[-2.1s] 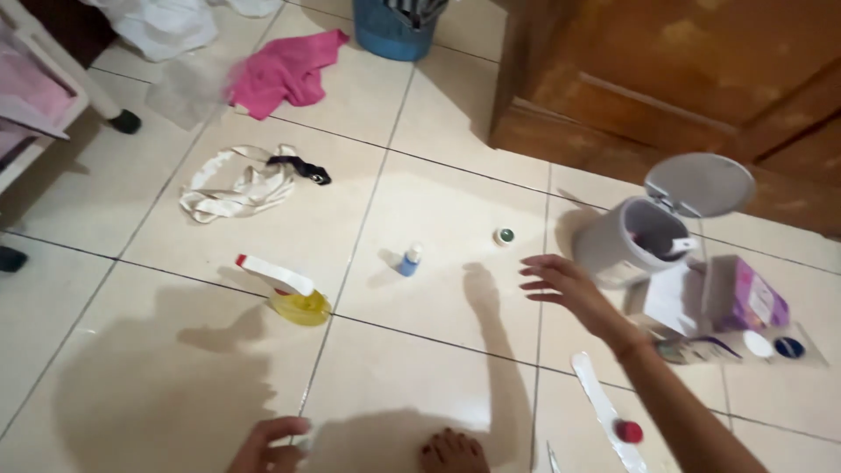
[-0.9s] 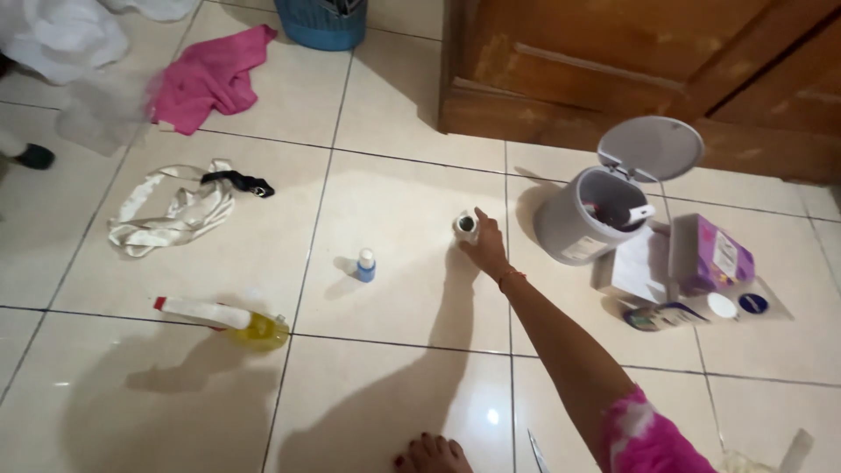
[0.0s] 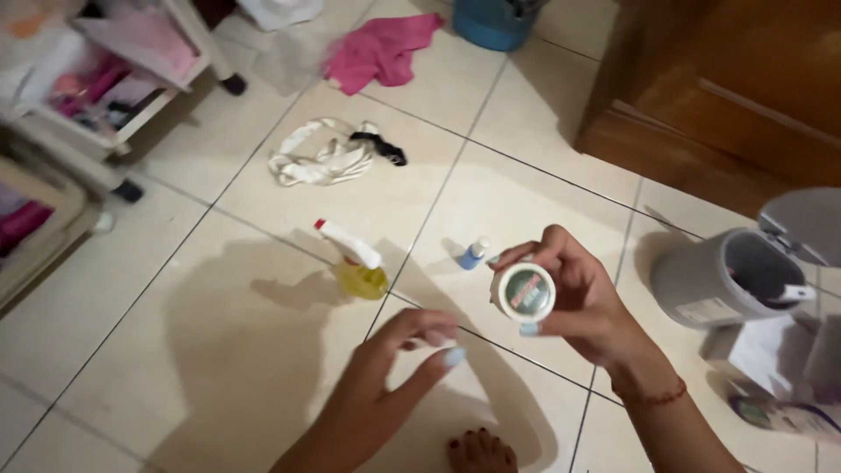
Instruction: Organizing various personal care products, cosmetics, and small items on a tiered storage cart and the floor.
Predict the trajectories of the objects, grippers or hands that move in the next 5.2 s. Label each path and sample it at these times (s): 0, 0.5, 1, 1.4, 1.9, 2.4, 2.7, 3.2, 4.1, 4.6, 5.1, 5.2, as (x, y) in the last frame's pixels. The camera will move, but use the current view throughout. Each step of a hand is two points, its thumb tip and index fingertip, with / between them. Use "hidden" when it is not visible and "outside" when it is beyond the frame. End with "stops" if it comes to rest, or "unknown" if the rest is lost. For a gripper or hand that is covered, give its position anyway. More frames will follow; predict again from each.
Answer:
small white balm jar: (522, 292) (480, 339) (471, 348) (458, 337) (438, 354) (417, 333) (416, 338) (416, 369) (398, 384) hidden hidden hidden
white jar lid with green label: (527, 293) (486, 339) (482, 347) (476, 336) (459, 354) (431, 334) (428, 341) (432, 365) (570, 273) (557, 265) (563, 257) (565, 256)
left hand: (445, 354)/(451, 327) (453, 343)/(478, 328) (445, 347)/(477, 315) (468, 356)/(464, 304) (440, 353)/(451, 327) (392, 294)/(446, 295) (407, 286)/(429, 339) (442, 321)/(450, 371) (419, 326)/(417, 418) unknown
right hand: (529, 326)/(540, 269) (492, 373)/(506, 306) (484, 393)/(468, 307) (459, 382)/(477, 295) (446, 401)/(459, 315) (433, 370)/(417, 302) (458, 339)/(425, 319) (459, 403)/(432, 397) (582, 310)/(577, 268) (550, 284)/(572, 248) (554, 283)/(578, 238) (557, 287)/(579, 237)

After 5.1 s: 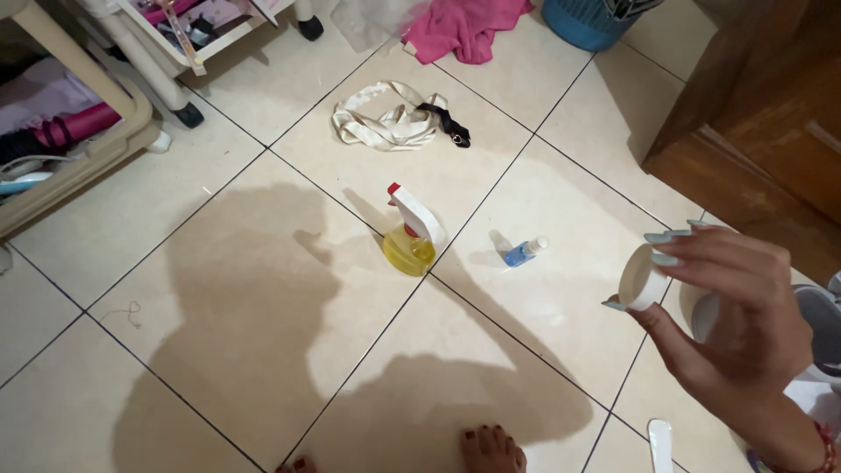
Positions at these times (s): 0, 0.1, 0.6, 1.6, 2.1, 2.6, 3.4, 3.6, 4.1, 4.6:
small white balm jar: hidden hidden (558, 325) (563, 320) (548, 293) (518, 331) (560, 331) (547, 316) (523, 273) (496, 182)
white jar lid with green label: (643, 277) (645, 277) (619, 337) (586, 321) (572, 297) (540, 332) (587, 327) (572, 315) (541, 274) (514, 180)
left hand: (523, 421)/(523, 451) (517, 404)/(517, 431) (543, 297)/(536, 307) (550, 328)/(579, 278) (560, 304)/(534, 273) (522, 279)/(502, 335) (578, 378)/(545, 290) (556, 356)/(536, 285) (522, 296)/(502, 252) (497, 212)/(465, 147)
right hand: (627, 302)/(675, 261) (630, 307)/(678, 260) (602, 383)/(642, 299) (560, 357)/(610, 278) (550, 334)/(593, 264) (539, 370)/(527, 375) (596, 284)/(554, 301) (610, 292)/(572, 304) (544, 284)/(534, 270) (535, 172)/(509, 191)

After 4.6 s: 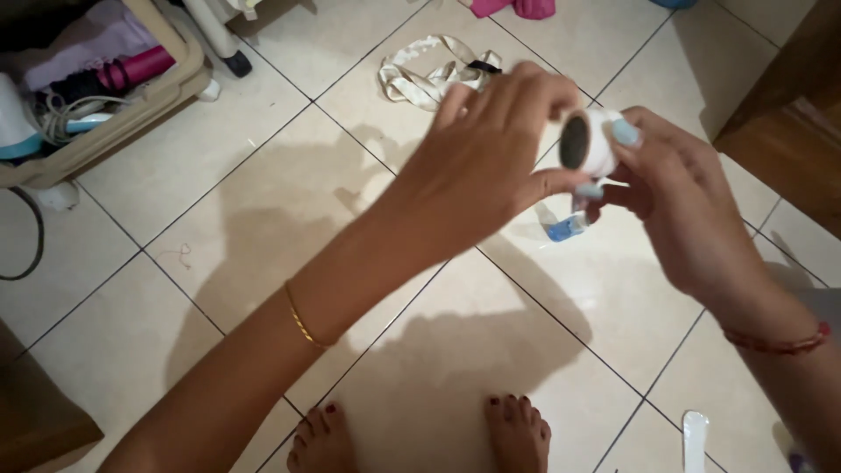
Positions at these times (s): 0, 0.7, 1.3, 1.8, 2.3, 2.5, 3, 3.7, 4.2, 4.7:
small white balm jar: (583, 142) (589, 293) (584, 284) stops
white jar lid with green label: (606, 141) (593, 291) stops
yellow spray bottle with white trigger: (464, 203) (464, 203) (416, 243) (395, 287) (406, 279) (410, 271) (419, 257) stops
tiny metal trinket: hidden hidden (468, 215) (468, 215) (468, 215) (468, 215) (482, 222) (524, 211) (598, 192) (567, 280)
left hand: (582, 175)/(557, 98) (390, 283)/(388, 263) (404, 288)/(397, 266) (396, 314)/(398, 299) (407, 316)/(398, 295) (408, 314)/(394, 283) (398, 312)/(384, 283) (394, 313)/(382, 285) (395, 321)/(384, 294) (493, 310)/(516, 302)
right hand: (630, 135)/(593, 155) (576, 293)/(615, 299) (438, 275)/(418, 247) (430, 323)/(412, 286) (429, 318)/(418, 281) (427, 296)/(417, 254) (488, 224)/(487, 215) (523, 185)/(515, 190) (625, 189)/(593, 210) (574, 290)/(576, 269)

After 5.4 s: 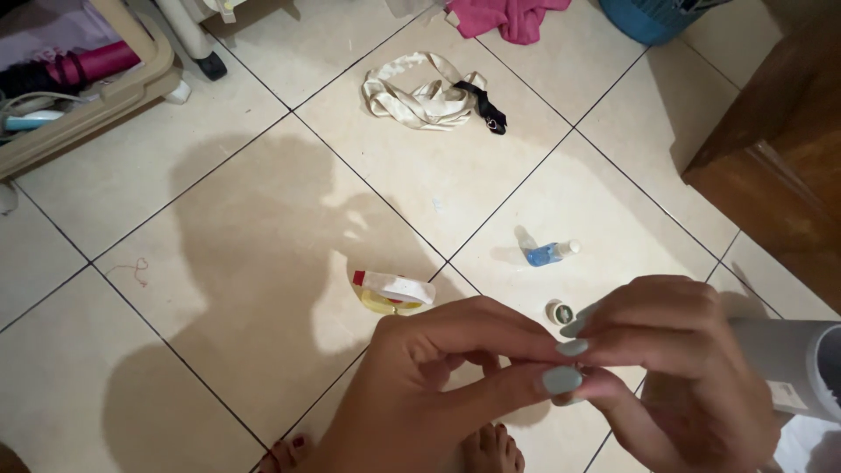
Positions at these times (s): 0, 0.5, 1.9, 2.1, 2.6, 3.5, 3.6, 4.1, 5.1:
tiny metal trinket: (578, 367) (593, 372) hidden hidden (464, 243) (395, 204) stops
cream strap with black buckle: (427, 92) (427, 92) (427, 92) (427, 92) (427, 92) (427, 92) (427, 92) (434, 85) (462, 65)
left hand: (546, 379)/(556, 354) (554, 389)/(569, 360) (544, 371)/(565, 341) (433, 279)/(458, 255) (349, 225)/(376, 212) (332, 228)/(350, 223) (328, 230)/(344, 226) (306, 247)/(321, 242) (296, 273)/(313, 262)
right hand: (563, 384)/(589, 344) (592, 355)/(606, 341) (629, 334)/(608, 335) (590, 221)/(568, 205) (475, 249)/(470, 241) (449, 199)/(449, 194) (446, 206)/(444, 200) (420, 127)/(423, 80) outside

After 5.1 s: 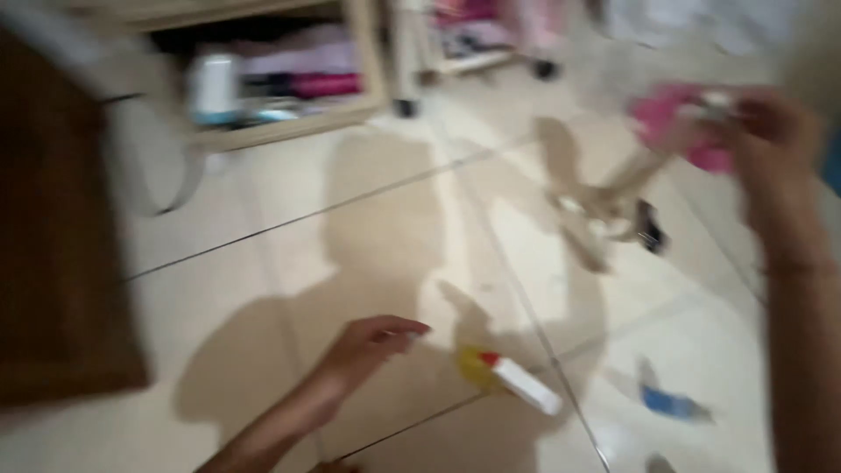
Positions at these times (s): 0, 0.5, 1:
left hand: (405, 342)/(421, 335) (290, 361)/(307, 357) unknown

